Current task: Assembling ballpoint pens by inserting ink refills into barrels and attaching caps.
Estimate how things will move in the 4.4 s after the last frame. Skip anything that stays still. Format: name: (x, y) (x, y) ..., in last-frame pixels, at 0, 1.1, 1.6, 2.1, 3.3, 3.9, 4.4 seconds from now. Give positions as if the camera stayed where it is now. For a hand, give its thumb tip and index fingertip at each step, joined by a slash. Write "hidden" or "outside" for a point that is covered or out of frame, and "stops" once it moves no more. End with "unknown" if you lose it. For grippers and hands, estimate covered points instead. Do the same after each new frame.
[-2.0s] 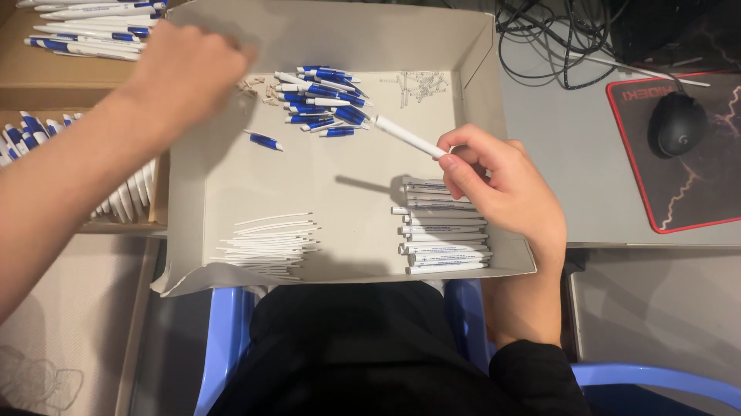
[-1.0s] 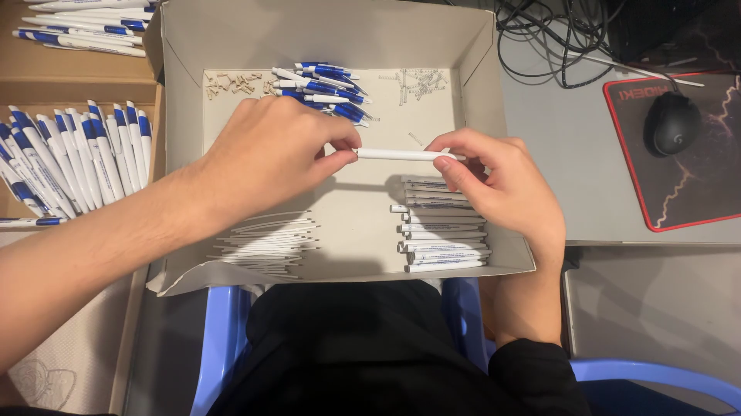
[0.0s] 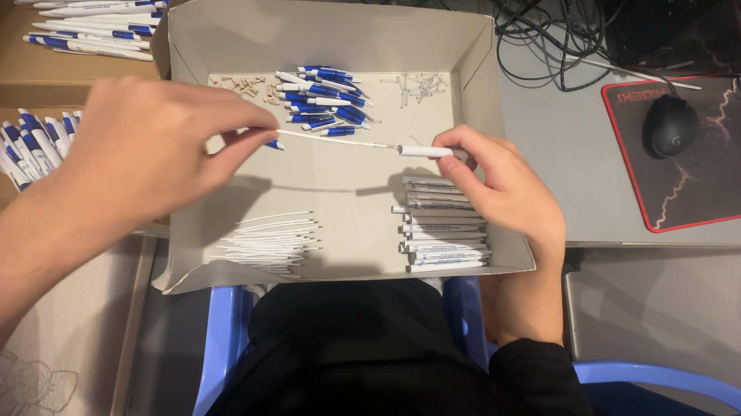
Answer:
white pen barrel: (435, 153) (474, 136) (432, 54) (429, 219) hidden hidden hidden
thin white ink refill: (330, 139) (278, 193) hidden hidden hidden hidden hidden
white ballpoint pen (barrel): (131, 152) (131, 152) (131, 152) (131, 152) (131, 152) (90, 155) (157, 59)
blue pen cap with clip: hidden hidden hidden hidden hidden (103, 106) (85, 61)
small metal spring: (382, 146) hidden hidden (436, 116) hidden hidden hidden
left hand: (267, 132)/(271, 134) (244, 183)/(238, 196) (254, 197)/(258, 200) (276, 247)/(276, 236) (125, 135)/(86, 124) (104, 117)/(94, 102) (132, 65)/(120, 77)
right hand: (444, 158)/(436, 161) (465, 143)/(450, 132) (433, 83)/(443, 44) (445, 220)/(447, 212) (439, 234)/(440, 229) (435, 228)/(440, 225) (450, 161)/(434, 131)

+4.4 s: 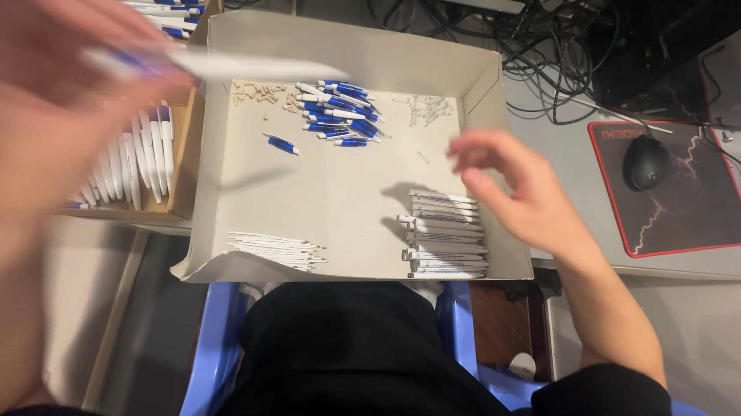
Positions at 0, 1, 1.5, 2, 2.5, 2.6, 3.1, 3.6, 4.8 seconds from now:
white ballpoint pen (barrel): (220, 66) (382, 195) (387, 199) (388, 201) stops
blue pen cap with clip: (133, 61) (347, 196) (350, 199) (347, 204) stops
left hand: (177, 68)/(160, 79) (344, 206)/(341, 195) (345, 205)/(340, 198) (349, 214)/(349, 191) (342, 213)/(350, 198) stops
right hand: (464, 177)/(450, 150) (418, 189)/(414, 206) (418, 192)/(422, 214) (416, 192)/(421, 214) (416, 198)/(416, 214) (415, 199)/(413, 212) (416, 204)/(413, 210) (418, 198)/(415, 219) (415, 202)/(409, 220)

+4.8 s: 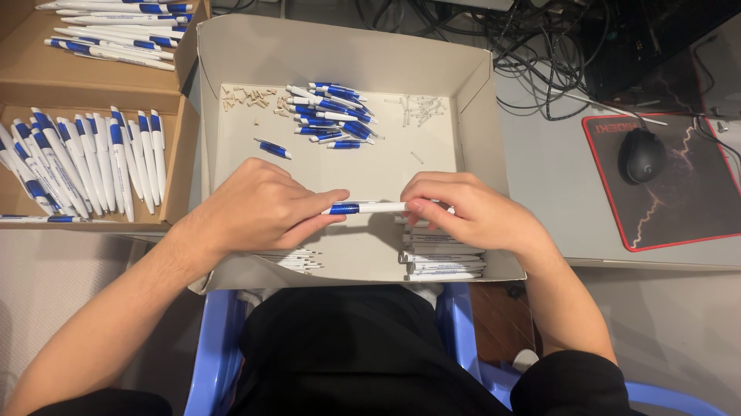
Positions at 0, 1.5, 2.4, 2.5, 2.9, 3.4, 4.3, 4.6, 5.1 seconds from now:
left hand: (335, 215)/(348, 198) (334, 213)/(345, 198) (333, 215)/(346, 199) (334, 215)/(346, 199) (333, 216)/(344, 200) (343, 226)/(350, 194) (334, 207)/(310, 216) (342, 211)/(319, 205) (339, 202)/(346, 192)
right hand: (411, 202)/(405, 220) (410, 210)/(404, 202) (413, 206)/(405, 216) (413, 208)/(403, 212) (414, 205)/(404, 216) (414, 207)/(403, 206) stops

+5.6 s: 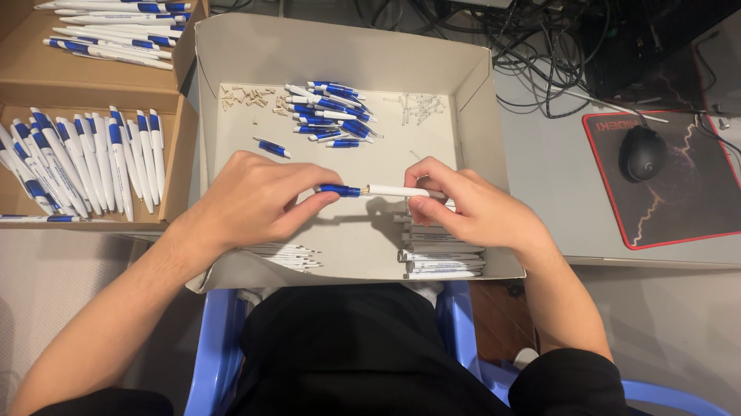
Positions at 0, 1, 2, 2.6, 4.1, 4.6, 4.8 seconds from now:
white ballpoint pen (barrel): (405, 192) (451, 149) (435, 164) (436, 163) (426, 180) (436, 181) (448, 182)
blue pen cap with clip: (337, 190) (314, 122) (372, 100) stops
small beige click mechanism piece: (364, 190) (420, 134) (394, 154) hidden hidden hidden hidden
left hand: (329, 189)/(338, 187) (303, 133)/(307, 117) (386, 166)/(380, 147) (358, 128)/(352, 130) (381, 188)/(339, 193) (349, 182)/(302, 199) (331, 179)/(288, 201)
right hand: (417, 199)/(409, 194) (459, 162)/(455, 163) (445, 174)/(444, 169) (450, 174)/(445, 172) (439, 188)/(429, 179) (457, 186)/(435, 177) (467, 187)/(448, 180)

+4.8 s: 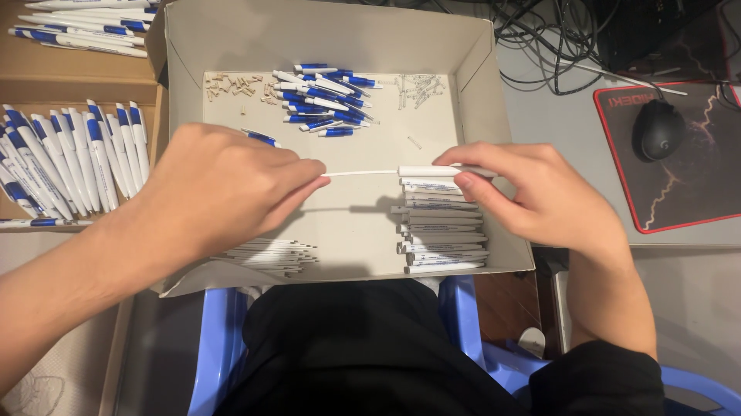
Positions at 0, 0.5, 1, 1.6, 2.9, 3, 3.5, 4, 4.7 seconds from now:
white ballpoint pen (barrel): (443, 171) (478, 159) (422, 179) (413, 219) (448, 129) (418, 171) (437, 236) hidden hidden
thin white ink refill: (368, 172) (344, 168) (356, 189) (353, 212) (275, 226) (280, 226) hidden hidden hidden
small metal spring: hidden (391, 162) (392, 184) (393, 210) hidden hidden hidden hidden hidden
left hand: (317, 173)/(272, 198) (287, 176)/(260, 200) (298, 188)/(260, 215) (293, 204)/(254, 232) (246, 216)/(250, 226) (268, 225)/(265, 227) (226, 224)/(264, 240) (86, 86)/(77, 84) (103, 115)/(82, 115)
right hand: (464, 177)/(444, 169) (491, 165)/(476, 160) (423, 189)/(415, 182) (433, 218)/(421, 207) (432, 132)/(428, 129) (427, 175)/(423, 166) (442, 242)/(446, 238) (450, 253)/(461, 248) (444, 252)/(465, 246)

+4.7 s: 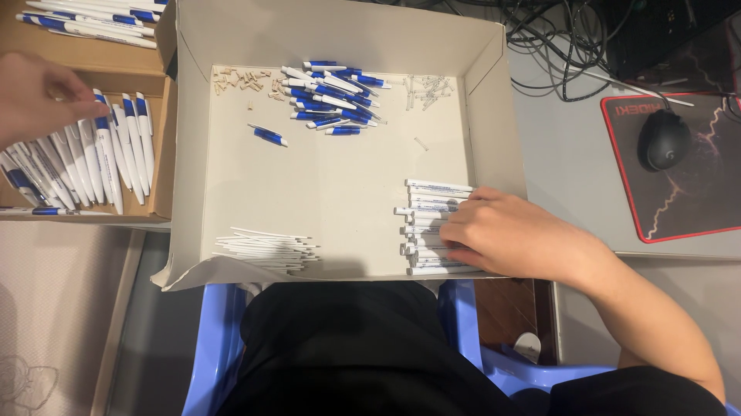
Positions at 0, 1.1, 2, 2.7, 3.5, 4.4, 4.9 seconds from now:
white ballpoint pen with blue cap: hidden (118, 25) (375, 194) (380, 197) (383, 205) (374, 198) (375, 200)
left hand: (111, 104)/(89, 104) (78, 75)/(73, 59) (331, 222)/(343, 196) (334, 216)/(351, 189) (339, 210)/(332, 228) (321, 207)/(337, 187) (318, 212)/(337, 195)
right hand: (450, 254)/(471, 249) (444, 200)/(437, 160) (412, 189)/(396, 198) (416, 195)/(411, 215) (413, 198)/(419, 218) (422, 190)/(417, 209) (419, 197)/(416, 199)

